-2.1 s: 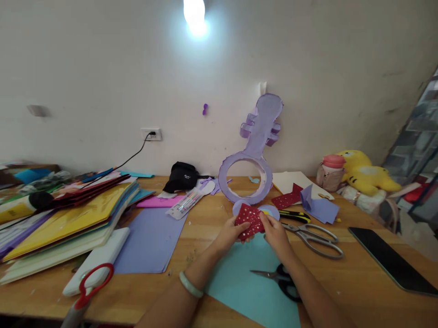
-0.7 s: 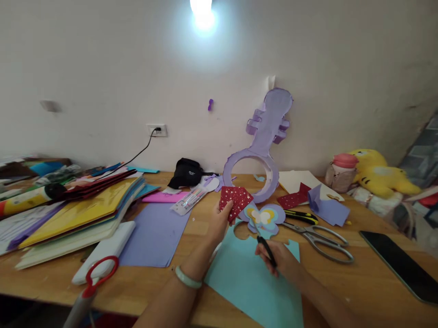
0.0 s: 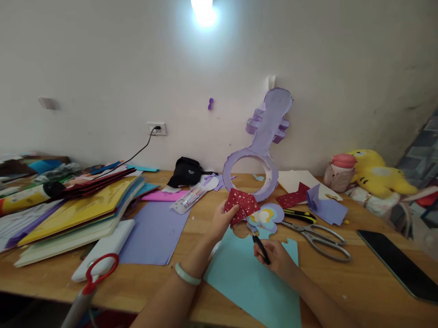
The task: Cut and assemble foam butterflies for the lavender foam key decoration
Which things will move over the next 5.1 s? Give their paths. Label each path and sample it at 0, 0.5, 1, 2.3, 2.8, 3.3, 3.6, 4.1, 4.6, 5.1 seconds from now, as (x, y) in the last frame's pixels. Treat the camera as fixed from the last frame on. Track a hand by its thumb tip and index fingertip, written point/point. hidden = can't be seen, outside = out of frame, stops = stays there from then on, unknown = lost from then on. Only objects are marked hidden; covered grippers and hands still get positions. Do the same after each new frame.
red patterned paper piece: (241, 205) (241, 205) (243, 206) (231, 196) (244, 216) (253, 209) (252, 212) (250, 212) (248, 216) (249, 219)
left hand: (242, 205)/(238, 205) (242, 204)/(239, 204) (244, 206)/(240, 207) (229, 197)/(226, 203) (241, 216)/(238, 216) (251, 211)/(246, 202) (252, 213)/(241, 202) (249, 213)/(244, 204) (251, 214)/(243, 209) (251, 220)/(244, 209)
right hand: (254, 242)/(258, 256) (254, 241)/(257, 257) (255, 240)/(258, 257) (257, 250)/(260, 246) (256, 216)/(249, 207) (257, 210)/(257, 211) (254, 212)/(257, 214) (253, 216)/(257, 213) (251, 216)/(254, 216) (249, 223)/(253, 222)

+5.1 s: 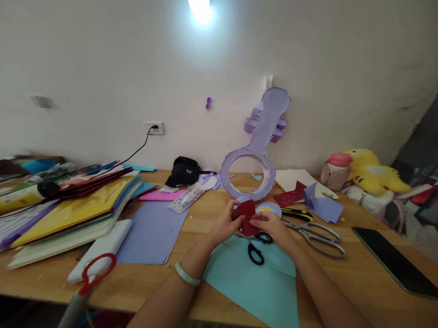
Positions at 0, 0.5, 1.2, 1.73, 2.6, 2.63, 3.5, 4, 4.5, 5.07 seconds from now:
red patterned paper piece: (246, 218) (247, 221) (246, 226) (248, 227) (253, 225) (253, 225) (252, 228) (253, 230) (251, 230) (258, 225)
left hand: (248, 219)/(241, 207) (250, 218)/(240, 207) (250, 221)/(248, 212) (256, 230)/(251, 214) (261, 227)/(248, 212) (261, 227)/(248, 212) (262, 230)/(248, 214) (262, 234)/(254, 217) (259, 226)/(254, 223) (254, 241)/(260, 212)
right hand: (247, 221)/(251, 221) (247, 221)/(251, 226) (257, 218)/(255, 218) (253, 216)/(255, 220) (253, 214)/(257, 214) (253, 214)/(257, 214) (252, 220)/(256, 220) (252, 221)/(257, 225) (249, 217)/(259, 227) (256, 211)/(264, 220)

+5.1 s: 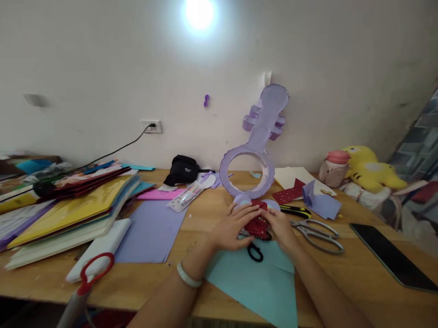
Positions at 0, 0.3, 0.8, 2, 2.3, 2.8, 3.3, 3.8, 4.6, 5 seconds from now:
red patterned paper piece: (257, 222) (253, 222) (245, 226) (251, 230) (251, 232) (251, 231) (246, 225) (241, 217) (245, 226) (249, 236)
left hand: (253, 238)/(259, 210) (253, 227)/(258, 217) (246, 219)/(249, 219) (254, 226)/(253, 221) (253, 226)/(253, 223) (259, 227)/(253, 222) (252, 220)/(248, 218) (245, 213)/(244, 210) (250, 221)/(248, 220) (252, 230)/(250, 226)
right hand: (255, 209)/(263, 217) (255, 205)/(256, 215) (256, 221)/(253, 219) (251, 221)/(253, 221) (251, 223)/(254, 222) (250, 219)/(256, 218) (250, 217)/(252, 221) (252, 219)/(247, 222) (248, 231)/(253, 230) (250, 239)/(256, 239)

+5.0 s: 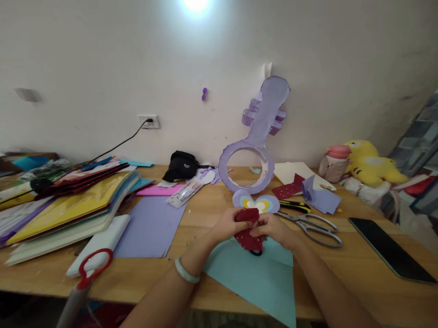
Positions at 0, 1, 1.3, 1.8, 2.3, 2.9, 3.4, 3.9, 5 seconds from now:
red patterned paper piece: (248, 231) (255, 217) (245, 212) (248, 213) (250, 215) (251, 209) stops
left hand: (251, 225)/(250, 221) (255, 232)/(256, 211) (255, 223)/(251, 205) (245, 210)/(243, 202) (251, 211)/(245, 204) (257, 219)/(255, 223) (245, 201)/(247, 214) (248, 208)/(242, 208) (243, 202)/(239, 201)
right hand: (250, 234)/(255, 234) (250, 210)/(255, 218) (249, 213)/(249, 214) (255, 206)/(255, 214) (255, 202)/(257, 214) (255, 205)/(258, 211) (253, 207)/(255, 211) (255, 210)/(252, 202) (256, 209)/(254, 207)

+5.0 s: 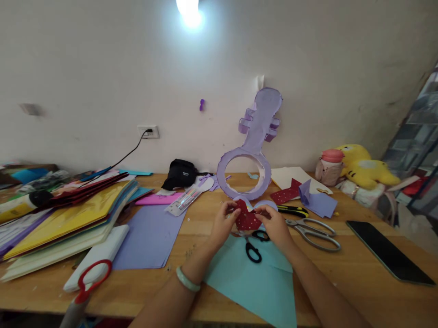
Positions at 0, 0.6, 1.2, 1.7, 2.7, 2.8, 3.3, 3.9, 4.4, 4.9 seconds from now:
red patterned paper piece: (247, 218) (247, 217) (245, 221) (246, 216) (244, 227) (242, 228) (237, 240) (237, 242) (237, 247) (239, 250)
left hand: (241, 208)/(237, 208) (242, 209)/(241, 221) (252, 219)/(246, 213) (247, 218)/(243, 217) (242, 220)/(238, 216) (240, 222)/(235, 214) (232, 234)/(238, 226) (239, 227)/(242, 230) (244, 228)/(242, 234) (243, 233)/(244, 233)
right hand: (254, 215)/(252, 213) (254, 212)/(253, 214) (249, 213)/(251, 212) (248, 220)/(251, 204) (249, 216)/(250, 210) (250, 220)/(250, 215) (245, 229)/(244, 228) (241, 224)/(241, 225) (243, 226)/(246, 229) (246, 228)/(243, 227)

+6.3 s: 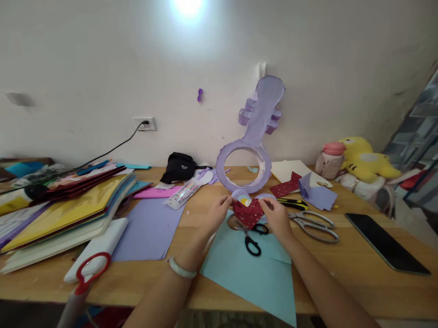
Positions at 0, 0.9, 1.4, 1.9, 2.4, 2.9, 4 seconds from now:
red patterned paper piece: (248, 213) (248, 212) (243, 198) (243, 195) (244, 215) (244, 228) (248, 223)
left hand: (232, 197)/(236, 202) (243, 207)/(244, 209) (247, 208)/(249, 207) (245, 207)/(245, 202) (242, 210)/(245, 199) (248, 211)/(242, 203) (246, 209)/(246, 212)
right hand: (258, 198)/(257, 203) (251, 207)/(249, 209) (252, 207)/(247, 208) (249, 209)/(245, 207) (247, 207)/(242, 207) (253, 204)/(251, 208) (252, 204)/(252, 205)

